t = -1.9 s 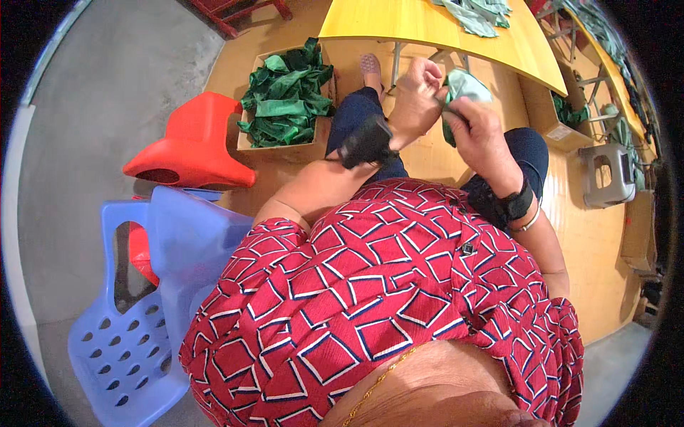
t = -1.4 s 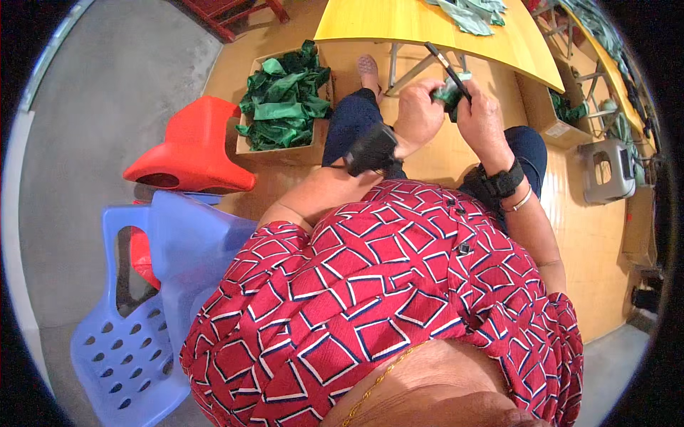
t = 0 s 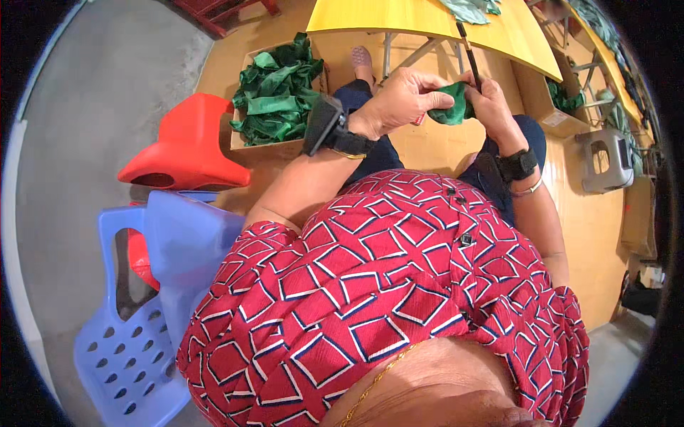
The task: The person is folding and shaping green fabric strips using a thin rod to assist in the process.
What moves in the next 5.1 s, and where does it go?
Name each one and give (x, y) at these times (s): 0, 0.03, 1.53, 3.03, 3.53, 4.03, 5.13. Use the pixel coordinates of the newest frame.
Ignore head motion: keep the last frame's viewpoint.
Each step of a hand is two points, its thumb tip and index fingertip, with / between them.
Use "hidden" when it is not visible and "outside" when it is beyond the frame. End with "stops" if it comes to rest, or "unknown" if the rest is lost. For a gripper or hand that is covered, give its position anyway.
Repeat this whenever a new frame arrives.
green velvet fabric strip: (452, 105) (452, 104) (473, 89) (444, 69) (455, 51) (453, 65) (462, 54)
thin black rod: (476, 75) (476, 75) (515, 55) (463, 107) (468, 90) (475, 94) (480, 83)
left hand: (446, 97)/(448, 97) (447, 99)/(450, 102) (423, 63)/(435, 60) (429, 50)/(456, 67) (455, 58)/(471, 45) (447, 53)/(444, 51) (444, 27)/(453, 32)
right hand: (462, 88)/(458, 87) (463, 88)/(458, 86) (494, 54)/(492, 55) (475, 126)/(468, 127) (470, 99)/(462, 111) (478, 102)/(468, 102) (481, 92)/(475, 86)

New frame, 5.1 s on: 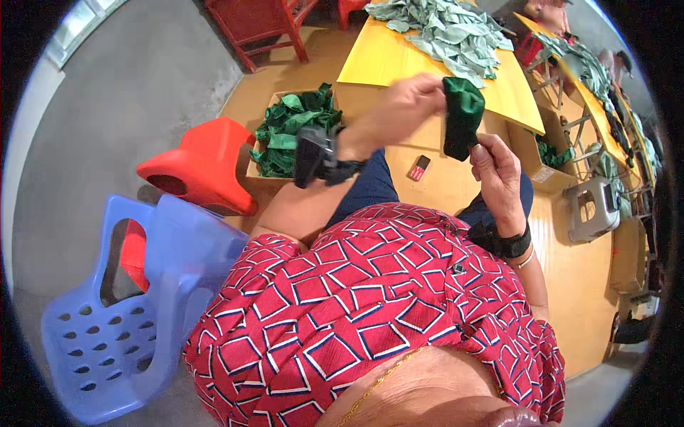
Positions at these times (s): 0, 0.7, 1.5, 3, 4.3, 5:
green velvet fabric strip: (462, 115) (454, 98) (456, 102) (453, 118) (448, 125) (452, 133)
left hand: (450, 93)/(457, 97) (453, 83)/(471, 91) (452, 103)/(463, 100) (448, 94)/(462, 92) (436, 88)/(445, 93) (450, 110)/(454, 107)
right hand: (474, 148)/(470, 144) (477, 144)/(473, 150) (474, 137)/(461, 143) (473, 151)/(468, 147) (469, 152)/(463, 152) (468, 154)/(460, 154)

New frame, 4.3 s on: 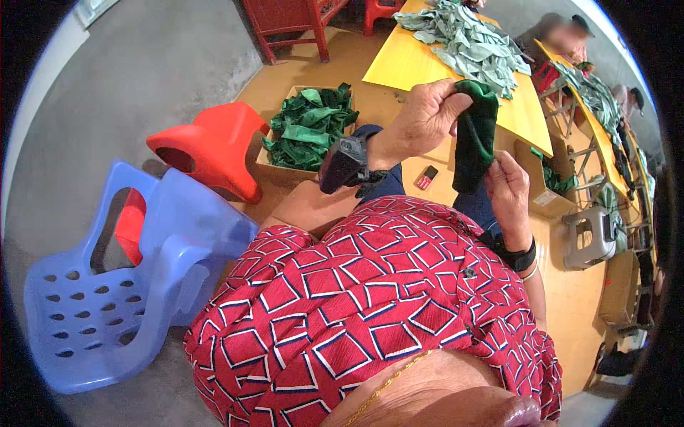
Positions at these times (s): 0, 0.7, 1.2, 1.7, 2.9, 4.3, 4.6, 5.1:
green velvet fabric strip: (476, 135) (478, 142) (477, 141) (476, 148) (470, 144) (478, 140) (474, 137) (477, 152)
left hand: (471, 98)/(478, 104) (481, 120)/(484, 118) (470, 109)/(463, 112) (482, 126)/(476, 125) (478, 127)/(471, 125) (488, 109)/(482, 120) (476, 92)/(473, 101) (482, 110)/(479, 121)

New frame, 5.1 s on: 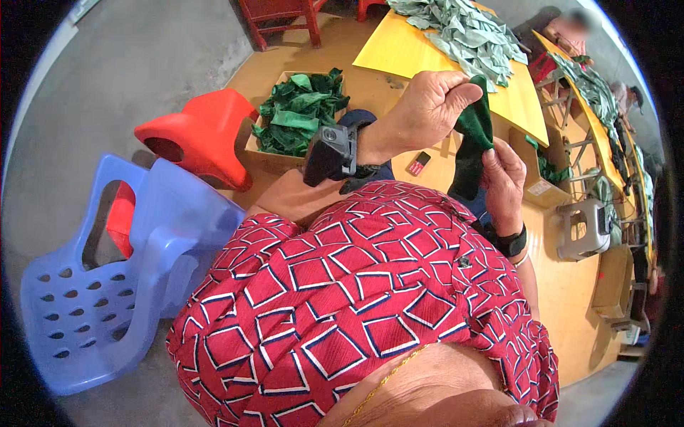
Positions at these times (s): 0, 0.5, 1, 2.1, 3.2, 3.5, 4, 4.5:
green velvet fabric strip: (474, 137) (477, 147) (474, 128) (494, 106) (502, 107) (490, 114) (489, 119) (474, 115)
thin black rod: hidden hidden hidden (502, 134) (496, 137) (494, 137) (490, 148) hidden
left hand: (480, 93)/(477, 104) (467, 108)/(474, 105) (462, 96)/(470, 104) (463, 99)/(477, 100) (493, 122)/(494, 122) (490, 89)/(501, 85) (497, 115)/(489, 120) (471, 92)/(467, 100)
right hand: (486, 151)/(481, 137) (483, 152)/(476, 164) (482, 144)/(476, 141) (505, 135)/(506, 135) (507, 139)/(493, 147) (495, 139)/(483, 151) (493, 146)/(482, 154) (486, 146)/(478, 153)

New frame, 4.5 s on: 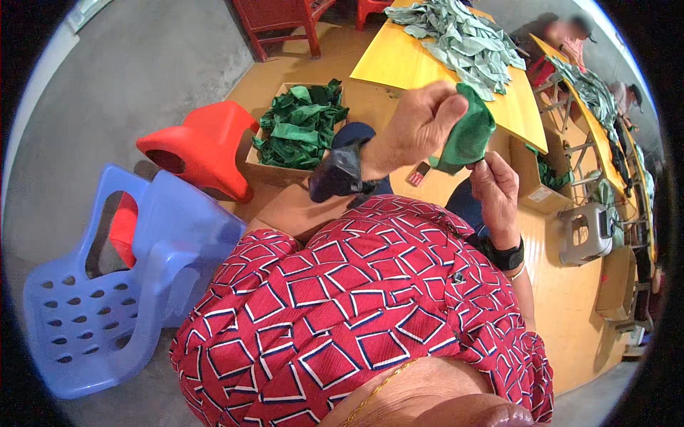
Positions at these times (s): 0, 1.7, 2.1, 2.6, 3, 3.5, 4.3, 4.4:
green velvet fabric strip: (467, 130) (471, 139) (467, 143) (475, 150) (468, 155) (460, 144) (460, 155) (463, 154)
left hand: (463, 107)/(459, 115) (461, 120)/(459, 121) (461, 102)/(453, 105) (463, 113)/(461, 131) (449, 121)/(448, 135) (453, 120)/(460, 110) (464, 136)/(465, 134) (468, 137)/(466, 135)
right hand: (480, 161)/(471, 167) (481, 160)/(470, 164) (480, 163)/(468, 166) (486, 170)/(475, 181) (483, 170)/(473, 183) (481, 168)/(480, 170) (478, 170)/(473, 182) (477, 169)/(471, 182)

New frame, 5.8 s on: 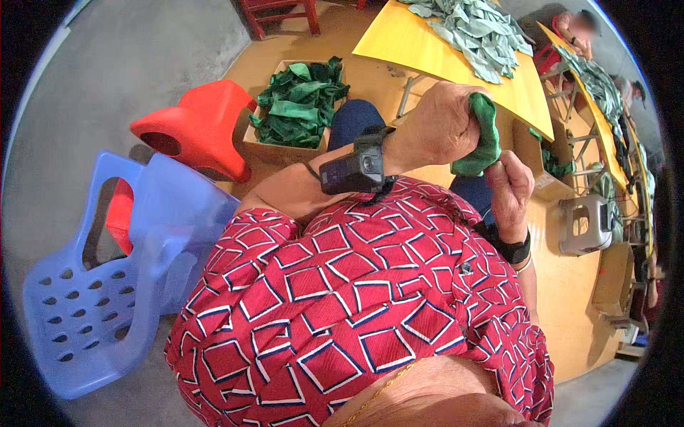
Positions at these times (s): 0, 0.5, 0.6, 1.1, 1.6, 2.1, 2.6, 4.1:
green velvet fabric strip: (484, 137) (477, 124) (475, 125) (481, 147) (482, 136) (482, 143) (484, 131) (492, 155)
left hand: (475, 117)/(481, 120) (473, 105)/(489, 98) (490, 97)/(492, 97) (498, 105)/(491, 107) (482, 90)/(490, 97) (491, 103)/(488, 110) (487, 97)/(496, 105) (508, 117)/(498, 118)
right hand: (494, 159)/(491, 162) (490, 151)/(490, 150) (489, 150)/(488, 151) (490, 156)/(480, 161) (496, 156)/(490, 148) (492, 155)/(481, 149) (495, 146)/(486, 141) (493, 160)/(487, 156)

